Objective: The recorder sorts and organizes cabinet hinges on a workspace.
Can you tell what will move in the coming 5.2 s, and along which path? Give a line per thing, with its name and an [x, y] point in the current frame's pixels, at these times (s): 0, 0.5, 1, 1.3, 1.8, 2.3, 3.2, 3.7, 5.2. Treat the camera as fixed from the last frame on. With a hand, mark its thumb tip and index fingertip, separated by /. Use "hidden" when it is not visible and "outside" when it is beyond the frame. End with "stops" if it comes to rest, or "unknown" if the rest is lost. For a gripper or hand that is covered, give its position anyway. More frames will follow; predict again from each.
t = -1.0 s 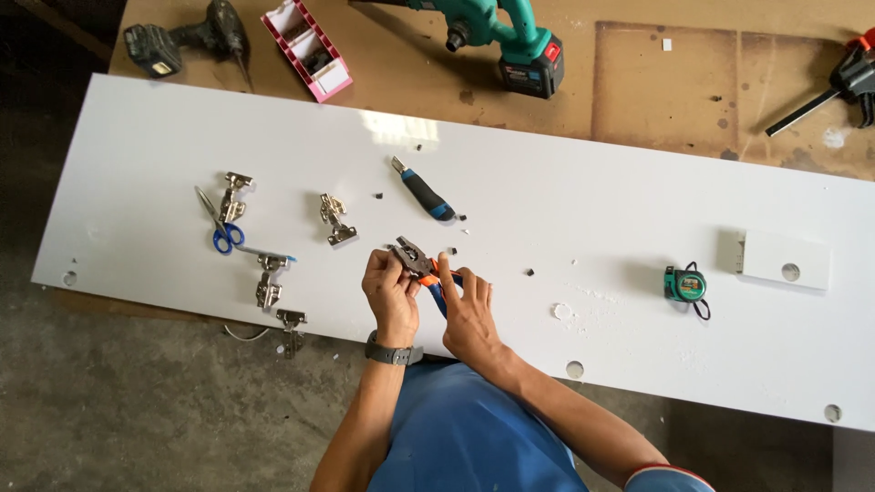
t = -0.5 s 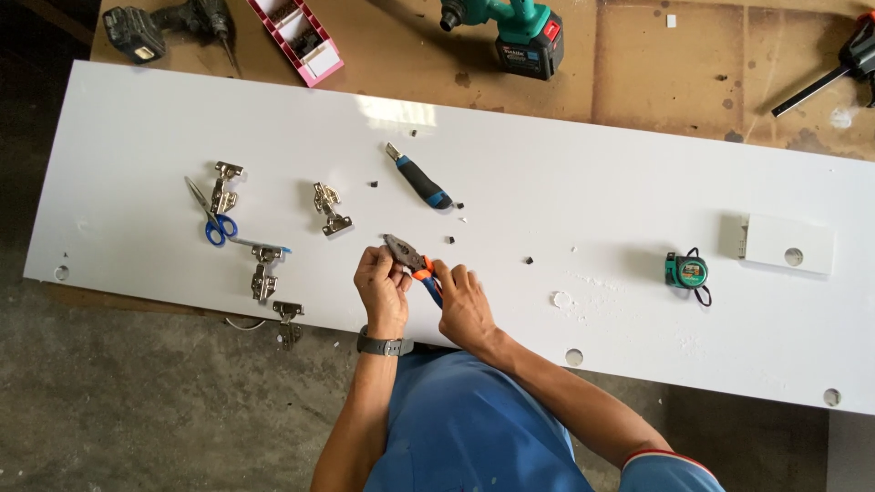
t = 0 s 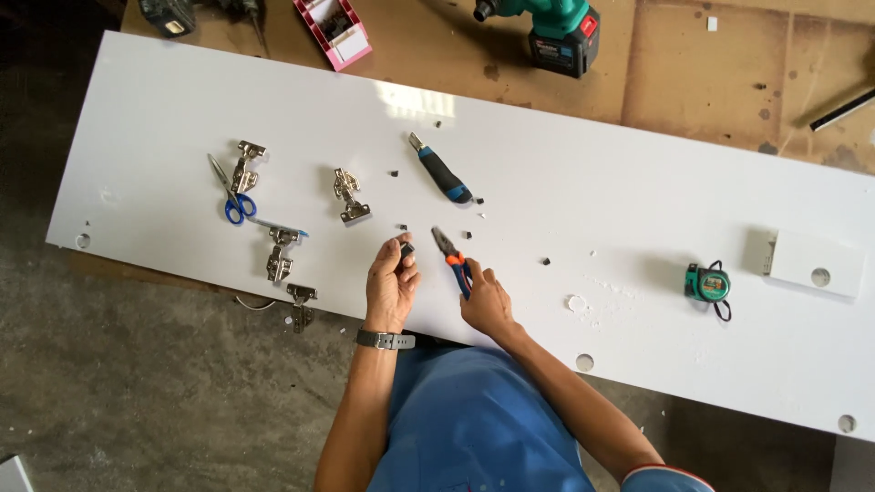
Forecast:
orange and blue pliers: [454, 260] [435, 253] [426, 243] stops
blue and black utility knife: [440, 171] [440, 171] [428, 161] [440, 201] [424, 244] [425, 247] [426, 245] [421, 247] [413, 252]
small black plastic piece: [406, 249] [386, 258] [384, 251] [392, 228] stops
left hand: [391, 241]/[404, 238] [374, 254]/[390, 253] [379, 238]/[379, 238] [409, 225]/[400, 235] [406, 228]/[404, 228] [401, 228]/[402, 226] [403, 230]/[404, 230] stops
right hand: [463, 298]/[469, 259] [434, 288]/[451, 246] [436, 200]/[452, 157] [453, 223]/[444, 214] [424, 267]/[429, 257] [422, 268]/[430, 255] [424, 268]/[428, 255] [415, 273]/[428, 262] [414, 271]/[426, 271]

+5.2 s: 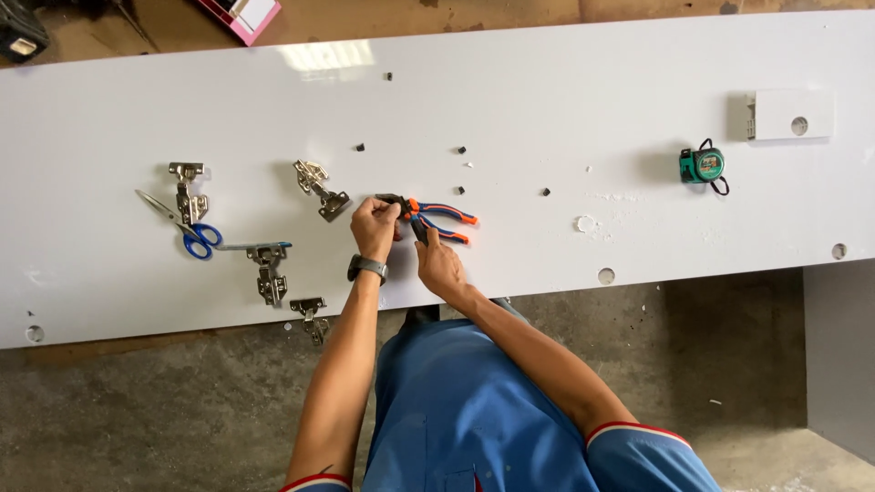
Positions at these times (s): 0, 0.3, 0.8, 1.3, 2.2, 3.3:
left hand: [396, 203]/[392, 211] [396, 195]/[392, 206] [396, 203]/[396, 203] [395, 199]/[396, 203] [393, 199]/[392, 200] [377, 197]/[375, 195]

